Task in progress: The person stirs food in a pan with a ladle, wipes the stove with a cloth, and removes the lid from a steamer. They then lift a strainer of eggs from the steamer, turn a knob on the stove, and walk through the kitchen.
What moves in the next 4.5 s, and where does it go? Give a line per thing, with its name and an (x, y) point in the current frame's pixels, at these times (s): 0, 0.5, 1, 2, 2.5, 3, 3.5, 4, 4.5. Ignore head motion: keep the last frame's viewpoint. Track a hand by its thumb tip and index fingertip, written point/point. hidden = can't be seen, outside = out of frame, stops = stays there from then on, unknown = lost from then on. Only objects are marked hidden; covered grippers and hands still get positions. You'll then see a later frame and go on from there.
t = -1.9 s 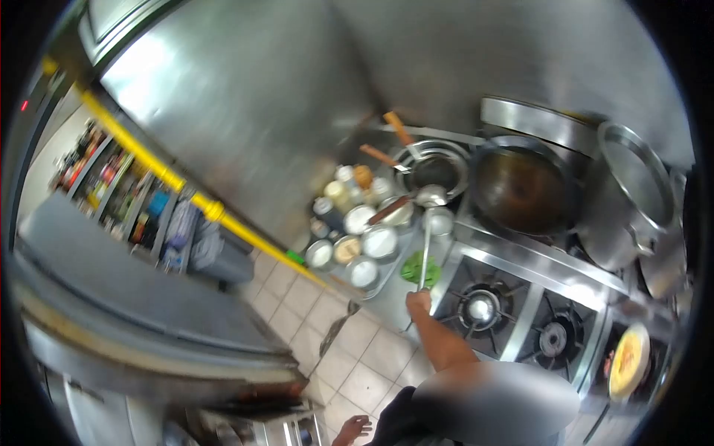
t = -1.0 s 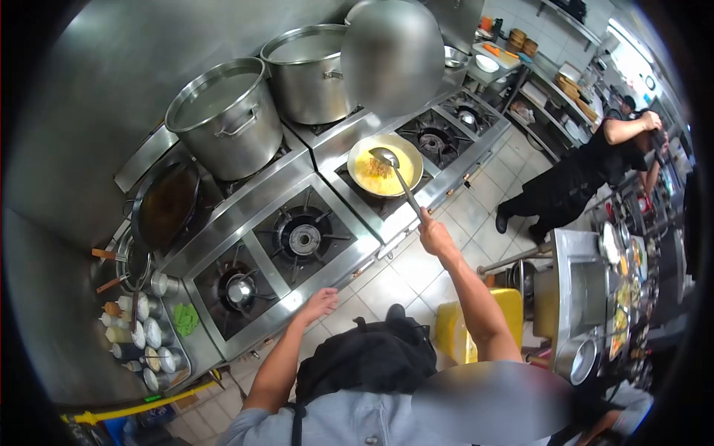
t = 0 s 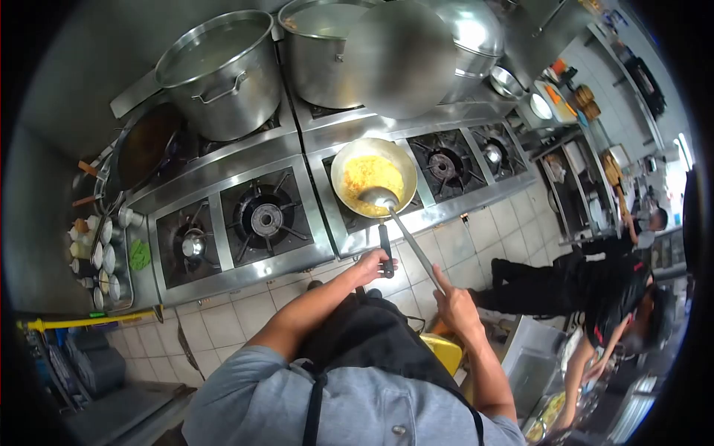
long steel ladle: (402, 227) (409, 206) (412, 199) (390, 202) (388, 202) (392, 207) (403, 207) (397, 212) (394, 207)
left hand: (388, 255)/(391, 256) (381, 250)/(384, 254) (373, 250)/(375, 256) (369, 250)/(369, 256) (369, 249)/(370, 255) (369, 250)/(369, 255) stops
right hand: (439, 293)/(440, 265) (443, 273)/(443, 248) (442, 253)/(441, 230) (420, 253)/(419, 235) (412, 247)/(412, 231) (417, 260)/(416, 245) (423, 255)/(420, 243) (419, 265)/(421, 245) (416, 264)/(418, 244)

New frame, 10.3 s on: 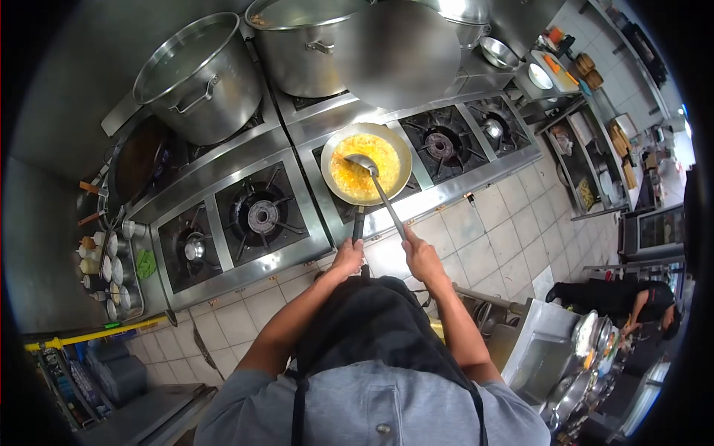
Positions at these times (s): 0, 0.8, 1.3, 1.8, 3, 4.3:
left hand: (361, 241)/(361, 246) (362, 241)/(362, 246) (362, 242)/(362, 246) (361, 243)/(360, 249) (362, 240)/(361, 245) (151, 274)/(150, 275)
right hand: (407, 244)/(408, 227) (415, 255)/(415, 234) (414, 256)/(414, 236) (413, 258)/(414, 237) (413, 251)/(412, 230) (233, 296)/(228, 282)

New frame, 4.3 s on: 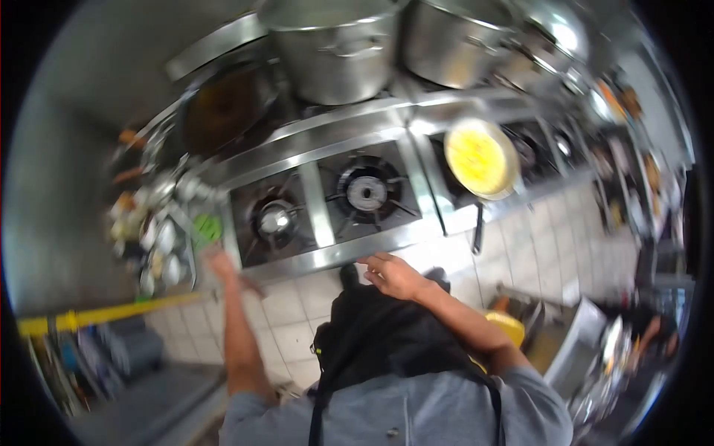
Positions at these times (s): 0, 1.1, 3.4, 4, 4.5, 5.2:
green cloth: (206, 230) (324, 221) (569, 178) (572, 179) (566, 92) (507, 69)
left hand: (219, 245)/(215, 245) (304, 232)/(316, 220) (513, 287)/(510, 288) (511, 277)/(510, 281) (519, 265)/(515, 266) (508, 306)/(504, 305)
right hand: (374, 276)/(367, 260) (386, 265)/(389, 243) (575, 181)/(569, 176) (576, 182)/(570, 177) (566, 105)/(569, 97) (506, 86)/(503, 74)

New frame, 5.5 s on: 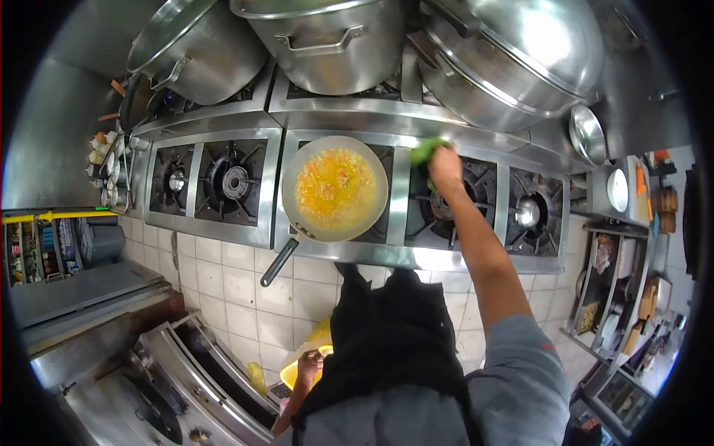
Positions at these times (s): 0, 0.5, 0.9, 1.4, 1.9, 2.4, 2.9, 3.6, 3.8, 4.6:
green cloth: (427, 152) (399, 149) (436, 262) (401, 270) (207, 194) (246, 228) (177, 145) (225, 136) (157, 142) (97, 191)
left hand: (321, 356)/(323, 354) (328, 369)/(327, 366) (338, 348)/(335, 344) (296, 352)/(296, 349) (220, 341)/(221, 339) (188, 301)/(190, 299) (148, 263)/(150, 260) (138, 262)/(140, 261) (136, 276)/(139, 276) (122, 184)/(125, 175)
right hand: (436, 162)/(436, 153) (404, 153)/(399, 140) (443, 270)/(442, 261) (413, 278)/(409, 263) (233, 182)/(226, 174) (262, 248)/(270, 241) (195, 154)/(200, 147) (215, 150)/(226, 141) (168, 149)/(171, 149) (145, 208)/(149, 197)

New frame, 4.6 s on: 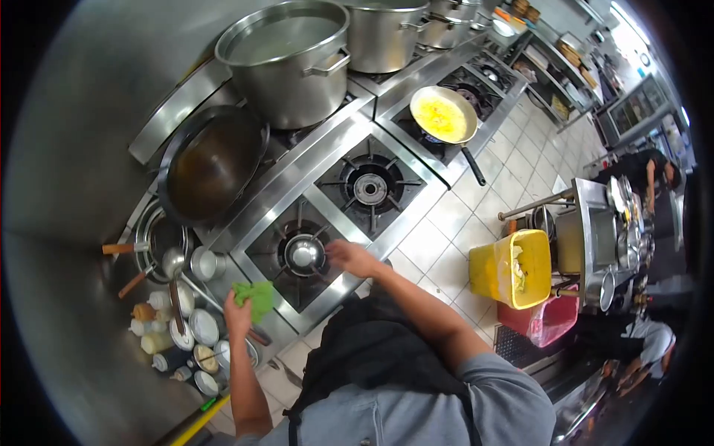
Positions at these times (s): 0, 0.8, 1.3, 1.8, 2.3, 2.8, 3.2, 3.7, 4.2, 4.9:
green cloth: (254, 299) hidden hidden hidden (316, 232) stops
left hand: (251, 300)/(245, 288) (493, 227)/(490, 216) (524, 177)/(520, 172) (558, 108)/(556, 106) (519, 26)/(515, 26) outside outside outside outside (498, 4)/(499, 1)
right hand: (334, 264)/(327, 249) (504, 271)/(501, 273) (546, 172)/(542, 170) (569, 152)/(568, 152) (547, 82)/(544, 81) (533, 91)/(531, 93) (527, 84)/(524, 84) (536, 131)/(533, 132) (532, 83)/(531, 83) outside

